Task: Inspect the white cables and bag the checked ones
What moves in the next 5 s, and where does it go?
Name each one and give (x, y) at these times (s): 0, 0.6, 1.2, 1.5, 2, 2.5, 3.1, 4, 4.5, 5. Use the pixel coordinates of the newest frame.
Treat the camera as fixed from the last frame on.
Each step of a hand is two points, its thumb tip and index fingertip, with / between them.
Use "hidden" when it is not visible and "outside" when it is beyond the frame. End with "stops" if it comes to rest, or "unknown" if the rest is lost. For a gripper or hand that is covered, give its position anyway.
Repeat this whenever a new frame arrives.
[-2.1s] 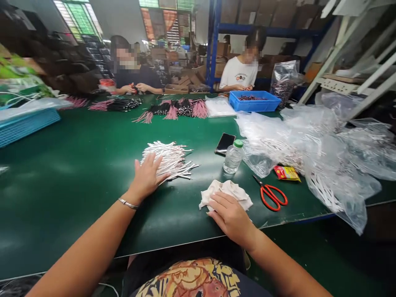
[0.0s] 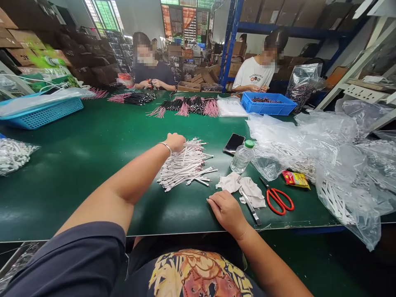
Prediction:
bunch of short white cables: hidden hidden (186, 143) (185, 147) (179, 145) (150, 169) (147, 178) (137, 176) (135, 172) (120, 177)
left hand: (184, 150)/(185, 146) (183, 150)/(180, 151) (184, 150)/(182, 146) (179, 150)/(180, 145) (183, 152)/(175, 157) (163, 169)/(159, 177) (157, 176)/(153, 185) (149, 179)/(147, 186) (116, 179)/(133, 176) (98, 183)/(114, 176)
right hand: (211, 201)/(208, 203) (202, 201)/(200, 200) (183, 163)/(182, 163) (180, 161)/(177, 153) (182, 157)/(185, 154) (176, 153)/(170, 158) (199, 144)/(191, 147) (158, 175)/(161, 164) (124, 157)/(123, 168) (94, 185)/(97, 187)

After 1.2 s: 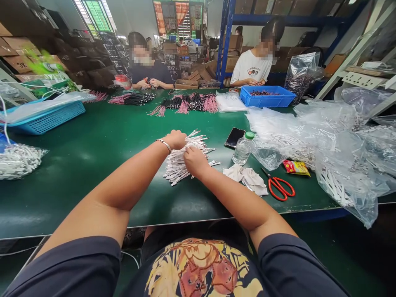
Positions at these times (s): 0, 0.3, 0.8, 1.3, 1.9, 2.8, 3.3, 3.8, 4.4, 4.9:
bunch of short white cables: (187, 139) (187, 142) (181, 140) (157, 164) (154, 173) (145, 170) (142, 167) (129, 173) (131, 179) (131, 196)
left hand: (186, 145)/(184, 142) (182, 145)/(183, 141) (186, 147)/(178, 152) (168, 162)/(165, 170) (163, 170)/(160, 179) (156, 172)/(154, 180) (125, 175)/(140, 171) (109, 180)/(122, 173) (83, 202)/(99, 188) (133, 188)/(145, 179)
right hand: (187, 158)/(186, 158) (183, 156)/(180, 149) (184, 152)/(187, 149) (179, 147)/(173, 153) (201, 138)/(193, 142) (164, 169)/(166, 159) (132, 153)/(131, 164) (106, 181)/(108, 183) (121, 188)/(121, 190) (115, 214)/(121, 217)

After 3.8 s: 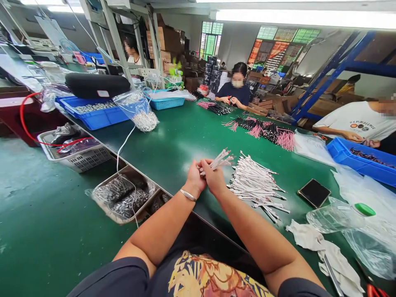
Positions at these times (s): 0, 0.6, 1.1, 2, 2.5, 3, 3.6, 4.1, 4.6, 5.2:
bunch of short white cables: (215, 163) (211, 168) (222, 185) (260, 200) (261, 197) (262, 194) (261, 195) stops
left hand: (197, 159)/(208, 160) (182, 166)/(188, 161) (229, 180)/(232, 177) (262, 192)/(268, 194) (261, 188)/(267, 193) (264, 187)/(267, 190) (264, 187)/(263, 191) (264, 187)/(263, 188) (263, 187)/(263, 186) (266, 191)/(266, 193)
right hand: (204, 161)/(202, 162) (201, 170)/(199, 172) (213, 192)/(207, 196) (256, 199)/(247, 203) (258, 199)/(249, 200) (257, 199)/(250, 199) (259, 197)/(249, 198) (259, 198)/(248, 199) (259, 198)/(248, 200) (258, 201)/(246, 204)

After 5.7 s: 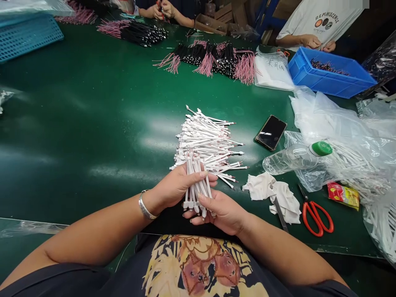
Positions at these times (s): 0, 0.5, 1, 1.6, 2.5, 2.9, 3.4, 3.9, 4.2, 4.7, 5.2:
bunch of short white cables: (197, 185) (191, 173) (189, 166) stops
left hand: (208, 172)/(212, 172) (197, 159)/(198, 154) (194, 155)/(197, 149) (192, 153)/(196, 147) (191, 153)/(197, 148) (191, 153)/(198, 146) (192, 153)/(197, 147) (189, 152)/(197, 147) (190, 152)/(198, 146) (188, 150)/(197, 142) (189, 149)/(199, 144)
right hand: (199, 196)/(188, 199) (206, 197)/(203, 181) (210, 178)/(214, 186) (209, 179)/(209, 182) (212, 177)/(210, 185) (217, 173)/(212, 181) (212, 180)/(210, 182) (210, 178)/(205, 186) (208, 181)/(204, 185) (207, 184)/(203, 186) (210, 180)/(208, 184)

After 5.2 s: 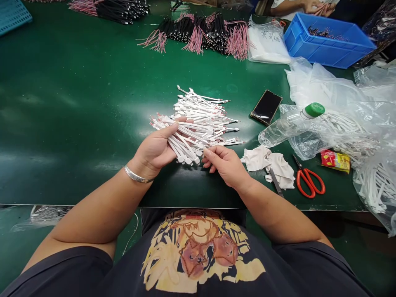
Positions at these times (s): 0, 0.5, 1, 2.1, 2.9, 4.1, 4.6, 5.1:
bunch of short white cables: (181, 140) (180, 138) (180, 139) (181, 139) (178, 152) (193, 207) (196, 207) (195, 204)
left hand: (180, 122)/(189, 116) (178, 123)/(186, 117) (177, 123)/(183, 117) (179, 123)/(187, 116) (174, 135)/(187, 127) (189, 188)/(198, 178) (192, 189)/(200, 178) (187, 186)/(195, 174)
right hand: (203, 151)/(203, 157) (194, 156)/(194, 161) (199, 151)/(197, 158) (204, 153)/(202, 161) (211, 159)/(210, 168) (222, 229)/(210, 227) (216, 230)/(209, 227) (213, 231)/(204, 231)

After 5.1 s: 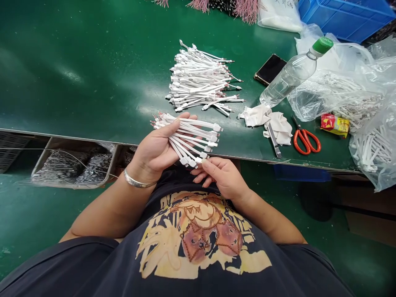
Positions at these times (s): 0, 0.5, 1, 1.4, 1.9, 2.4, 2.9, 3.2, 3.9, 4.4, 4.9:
bunch of short white cables: (187, 138) (188, 139) (190, 139) (190, 139) (192, 139) (200, 153) (199, 150) (198, 148) (200, 156) stops
left hand: (181, 121)/(190, 111) (182, 122)/(190, 112) (184, 123)/(194, 115) (185, 124)/(195, 115) (188, 123)/(198, 118) (202, 162)/(217, 159) (200, 163)/(218, 155) (170, 168)/(180, 150) (194, 159)/(190, 172) (197, 161)/(197, 169) (199, 160)/(197, 166)
right hand: (204, 160)/(196, 167) (205, 161)/(198, 164) (202, 164)/(196, 170) (201, 162)/(194, 167) (191, 168)/(188, 173) (219, 160)/(187, 176) (195, 170)/(182, 175) (195, 161)/(180, 167) (188, 172)/(182, 178) (193, 172)/(185, 178) (194, 170)/(186, 177)

